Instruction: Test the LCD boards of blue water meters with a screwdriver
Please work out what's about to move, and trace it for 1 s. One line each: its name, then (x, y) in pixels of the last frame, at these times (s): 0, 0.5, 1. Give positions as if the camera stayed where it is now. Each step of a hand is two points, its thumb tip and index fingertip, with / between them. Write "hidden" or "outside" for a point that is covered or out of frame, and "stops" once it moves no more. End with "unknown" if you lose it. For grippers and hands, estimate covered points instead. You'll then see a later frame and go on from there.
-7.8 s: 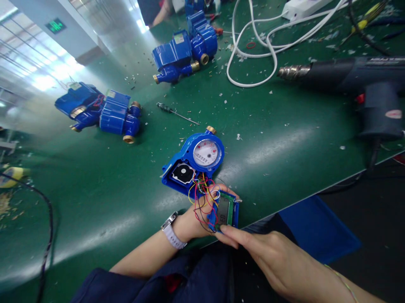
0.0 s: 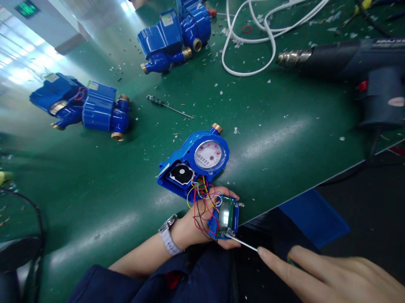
left hand: (238, 255)/(232, 196) (240, 246)/(232, 196) (236, 227)/(232, 196)

